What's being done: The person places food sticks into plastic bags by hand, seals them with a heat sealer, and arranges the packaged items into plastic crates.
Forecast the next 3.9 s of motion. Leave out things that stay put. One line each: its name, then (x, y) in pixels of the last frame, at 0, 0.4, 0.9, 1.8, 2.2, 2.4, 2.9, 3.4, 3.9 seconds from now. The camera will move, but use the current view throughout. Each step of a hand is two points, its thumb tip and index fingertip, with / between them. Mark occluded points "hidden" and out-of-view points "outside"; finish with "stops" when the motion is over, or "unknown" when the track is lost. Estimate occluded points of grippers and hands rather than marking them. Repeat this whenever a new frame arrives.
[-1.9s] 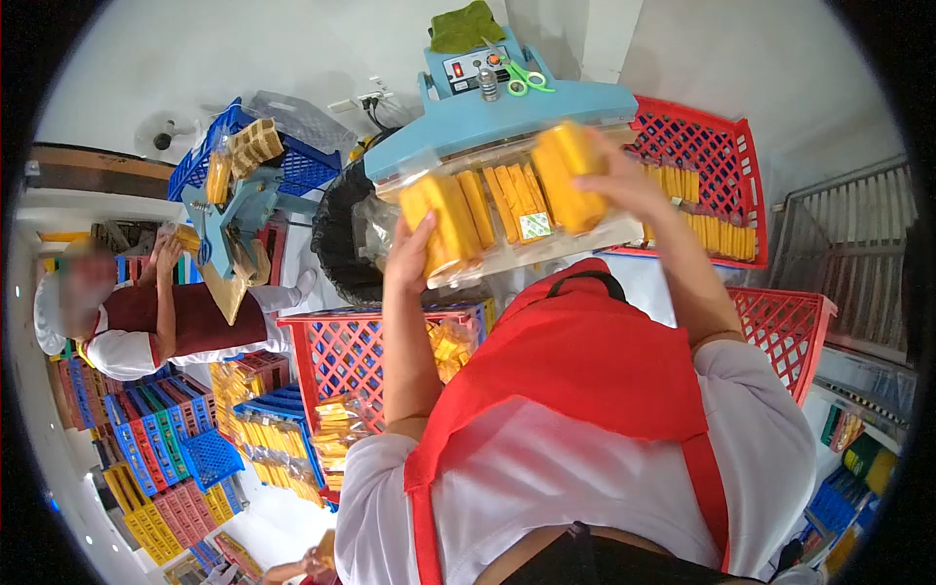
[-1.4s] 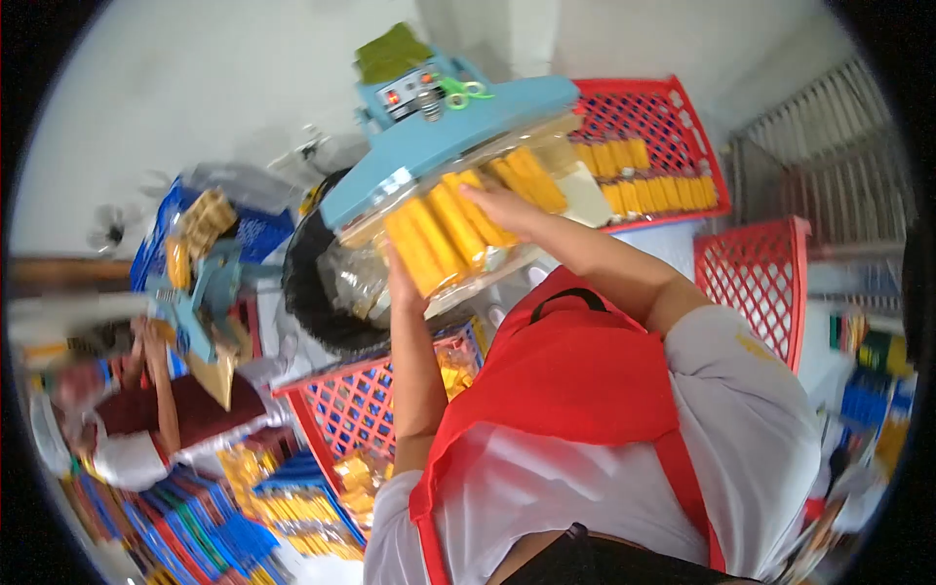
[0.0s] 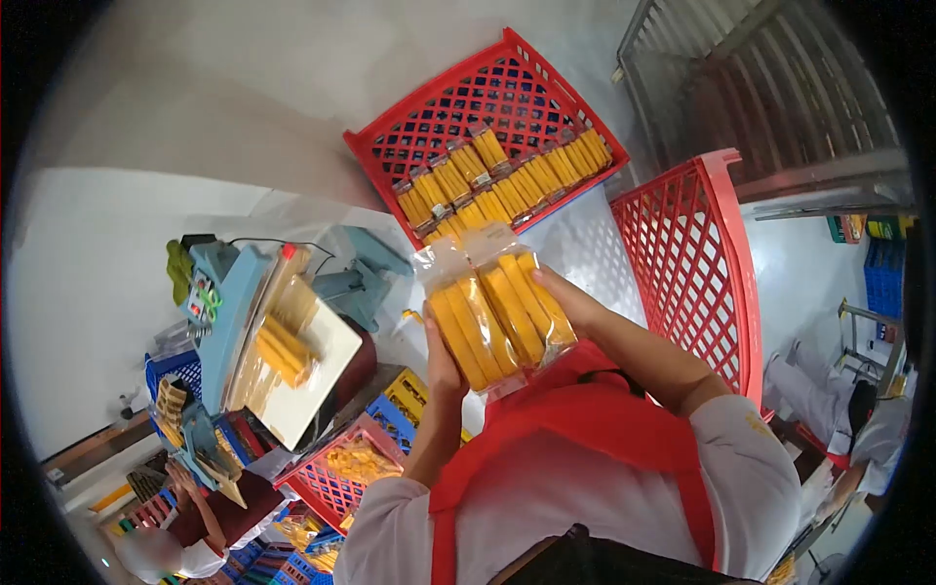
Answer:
bunch of bagged yellow food sticks: (497, 314) (539, 222) (535, 142) (539, 128) (548, 128) (549, 127) (537, 134) stops
left hand: (427, 319)/(447, 295) (489, 189)/(504, 187) (504, 122)/(516, 124) (528, 114)/(516, 115) (540, 116)/(528, 115) (546, 115)/(525, 111) (539, 135)/(532, 134) (397, 382)/(404, 381) (297, 348)/(258, 361)
right hand: (532, 269)/(508, 258) (564, 158)/(547, 166) (550, 107)/(541, 116) (546, 108)/(549, 100) (553, 105)/(556, 98) (555, 109)/(559, 100) (555, 121)/(557, 107) (591, 186)/(589, 182) (506, 167)/(503, 166)

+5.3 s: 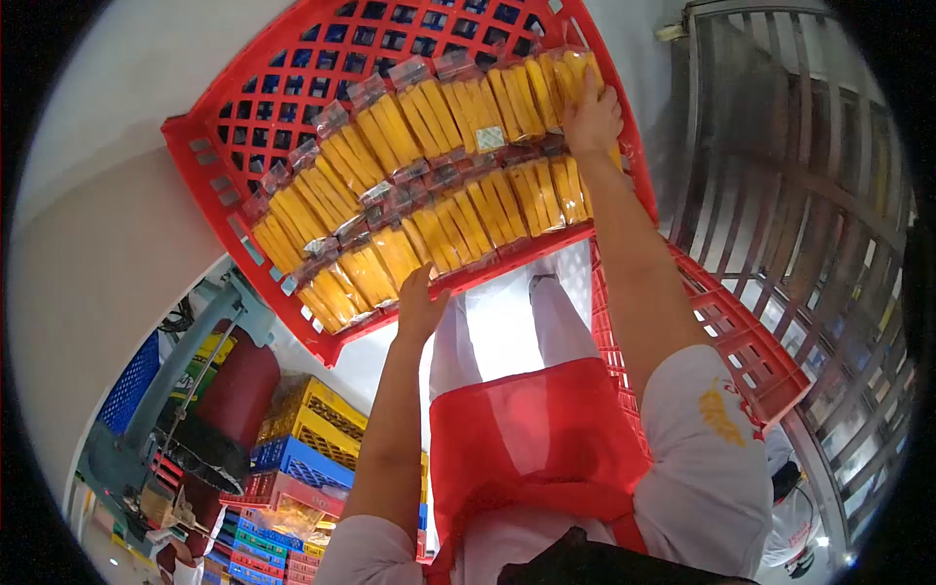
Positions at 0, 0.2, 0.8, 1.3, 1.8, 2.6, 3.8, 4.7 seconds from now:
left hand: (448, 289)/(428, 261) (440, 260)/(425, 237) (469, 97)/(459, 71) (474, 109)/(463, 86) (475, 98)/(454, 91) (439, 71)/(432, 79) (386, 158)/(361, 135) (415, 532)/(417, 526)
right hand: (575, 101)/(599, 69) (569, 102)/(592, 67) (564, 96)/(590, 68) (565, 99)/(585, 68) (480, 160)/(493, 132) (464, 137)/(492, 94) (432, 144)/(429, 109) (556, 397)/(566, 368)

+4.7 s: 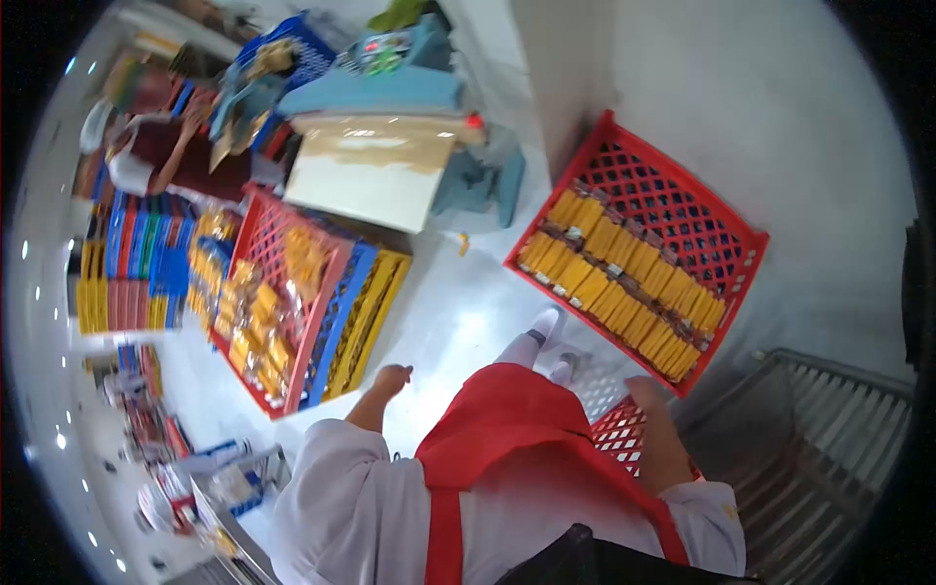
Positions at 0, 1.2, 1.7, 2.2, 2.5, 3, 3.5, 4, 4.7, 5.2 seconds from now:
clear bag of yellow food sticks: hidden (298, 278) (189, 281) (189, 170) (183, 164) (193, 145) (188, 163) (202, 167) (264, 164) (260, 183)
left hand: (407, 378)/(407, 379) (301, 281)/(305, 280) (181, 267)/(184, 262) (159, 186)/(163, 173) (176, 163)/(183, 144) (178, 164)/(174, 142) (172, 175)/(172, 164) (194, 175)/(183, 160) (259, 164)/(254, 146) (253, 173)/(256, 170)
right hand: (625, 382)/(630, 383) (391, 316)/(405, 304) (268, 218)/(278, 224) (217, 150)/(212, 162) (202, 164)/(205, 140) (217, 157)/(221, 128) (203, 171)/(215, 149) (203, 164)/(212, 143) (267, 156)/(269, 134) (262, 167)/(263, 165)

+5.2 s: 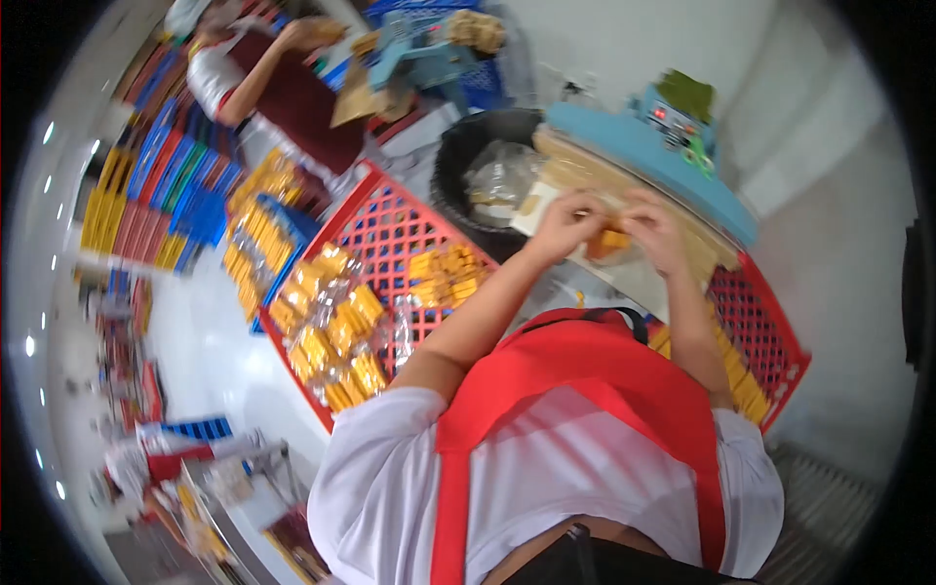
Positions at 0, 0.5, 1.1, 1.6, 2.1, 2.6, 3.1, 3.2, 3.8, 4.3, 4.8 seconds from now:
clear bag of yellow food sticks: (608, 238) (609, 253) (605, 249) (620, 244) (629, 243) (622, 236) (629, 240) (629, 242) (639, 242) (619, 232) (587, 193)
left hand: (600, 217)/(602, 215) (609, 202)/(613, 203) (611, 200)/(604, 173) (625, 193)/(616, 169) (630, 191)/(622, 167) (624, 187)/(619, 177) (634, 198)/(643, 197) (637, 203)/(644, 199) (643, 202)/(645, 203) (621, 198)/(617, 192) (586, 155)/(579, 150)
right hand: (626, 223)/(623, 219) (642, 206)/(647, 202) (638, 201)/(647, 180) (650, 200)/(655, 179) (655, 197)/(659, 174) (650, 189)/(659, 171) (655, 191)/(657, 176) (648, 201)/(648, 192) (663, 210)/(659, 214) (638, 192)/(637, 197) (602, 176)/(611, 172)

